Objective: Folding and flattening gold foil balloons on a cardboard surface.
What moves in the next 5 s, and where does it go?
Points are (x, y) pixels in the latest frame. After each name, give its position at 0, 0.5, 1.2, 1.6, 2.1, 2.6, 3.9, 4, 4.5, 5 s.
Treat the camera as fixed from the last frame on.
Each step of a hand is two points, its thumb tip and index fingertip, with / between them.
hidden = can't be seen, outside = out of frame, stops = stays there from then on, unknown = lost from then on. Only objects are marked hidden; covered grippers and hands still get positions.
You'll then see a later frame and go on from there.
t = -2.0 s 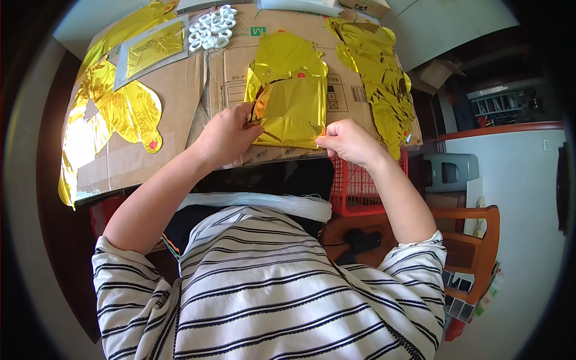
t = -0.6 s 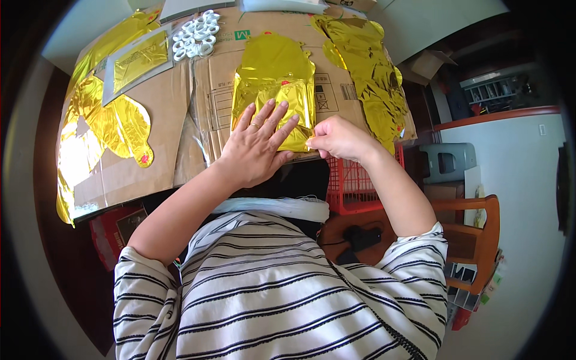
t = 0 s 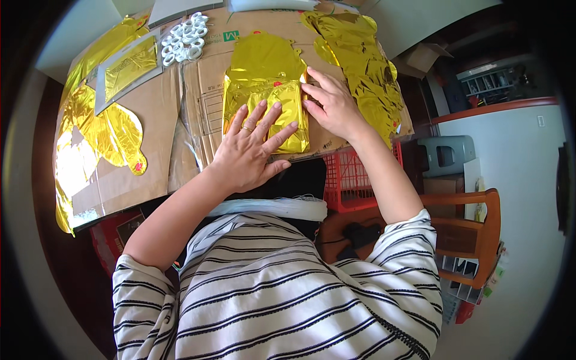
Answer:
left hand: (287, 162)/(295, 122) (288, 166)/(300, 128) (288, 170)/(303, 134) (288, 171)/(302, 135) (289, 172)/(305, 137) (283, 179)/(306, 145) (225, 152)/(215, 145) (226, 149)/(217, 139) (233, 173)/(241, 158) (230, 174)/(239, 157)
right hand: (305, 101)/(302, 85) (302, 101)/(299, 85) (296, 100)/(293, 73) (299, 82)/(307, 59) (308, 104)/(305, 94) (302, 104)/(302, 91) (308, 146)/(312, 150) stops

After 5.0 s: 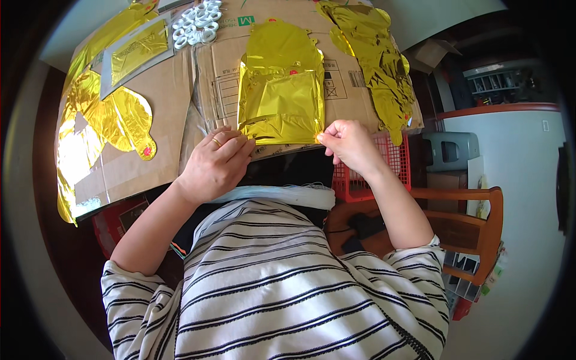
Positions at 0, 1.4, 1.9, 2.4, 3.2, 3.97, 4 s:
left hand: (243, 160)/(254, 142) (268, 119)/(276, 95) (259, 107)/(272, 70) (290, 130)/(303, 95) (296, 142)/(318, 121) (298, 167)/(321, 137) (298, 167)/(321, 138)
right hand: (319, 136)/(324, 141) (269, 159)/(280, 111) (268, 162)/(278, 111) (267, 162)/(279, 113) (318, 106)/(317, 86) (322, 86)/(317, 73) (322, 85)/(317, 72)

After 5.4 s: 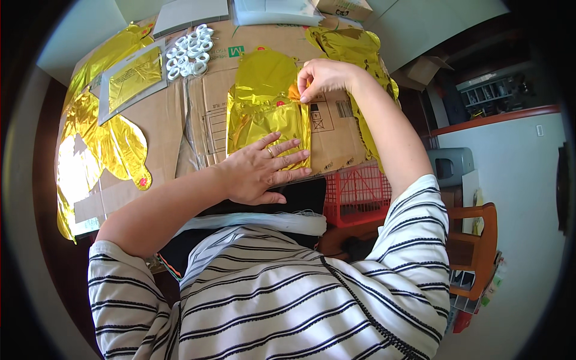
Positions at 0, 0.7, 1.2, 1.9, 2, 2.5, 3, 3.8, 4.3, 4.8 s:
partly folded gold foil balloon: (268, 108) (268, 107) (268, 108) (269, 109) (268, 109) (269, 110) (268, 110) (267, 115) (265, 132) (269, 134)
right hand: (305, 103)/(307, 95) (299, 101)/(303, 93) (309, 90)/(317, 75) (307, 158)/(307, 137) (308, 156)/(308, 135) (305, 111)/(304, 93) (310, 101)/(309, 82) (311, 155)/(305, 134) (304, 174)/(320, 143) (314, 170)/(332, 155)

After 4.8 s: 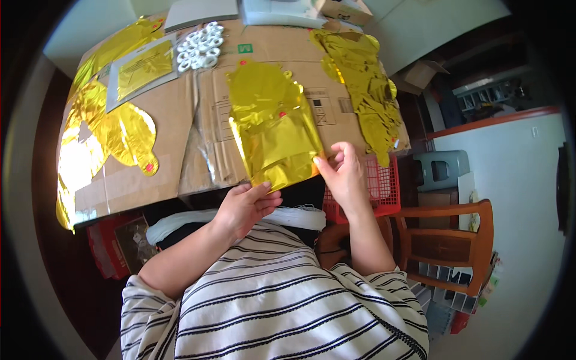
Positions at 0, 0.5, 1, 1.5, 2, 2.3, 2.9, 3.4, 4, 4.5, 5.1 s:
partly folded gold foil balloon: (274, 126) (267, 130) (264, 130) (262, 131) (259, 135) (256, 135) (253, 141) (262, 142) (261, 173) (257, 170) (256, 175)
left hand: (265, 183)/(269, 185) (260, 187)/(266, 190) (251, 183)/(262, 189) (243, 188)/(256, 193) (230, 175)/(233, 170) (229, 190)/(238, 165) (205, 168)/(212, 160) (229, 184)/(236, 154) (220, 180)/(230, 171) (231, 192)/(237, 180) (223, 192)/(230, 177)
right hand: (316, 161)/(333, 147) (315, 164)/(311, 168) (310, 167)/(308, 169) (310, 167)/(306, 170) (298, 179)/(291, 178) (262, 183)/(251, 175) (284, 153)/(272, 152) (266, 171)/(263, 156) (299, 156)/(303, 132) (297, 166)/(293, 155) (297, 170)/(289, 162)

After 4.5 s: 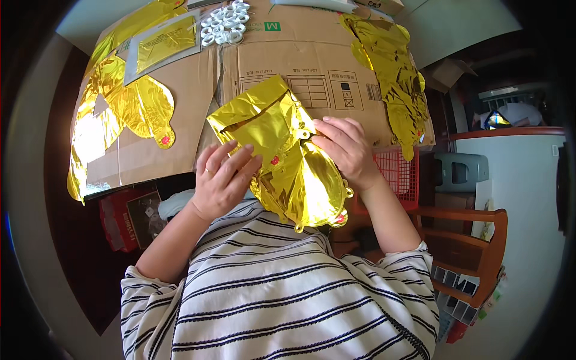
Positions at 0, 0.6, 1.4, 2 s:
left hand: (250, 170)/(258, 158) (242, 169)/(250, 154) (236, 169)/(247, 154) (246, 166)/(258, 150)
right hand: (322, 149)/(319, 138) (321, 153)/(313, 145) (314, 151)/(303, 139) (312, 152)/(302, 140)

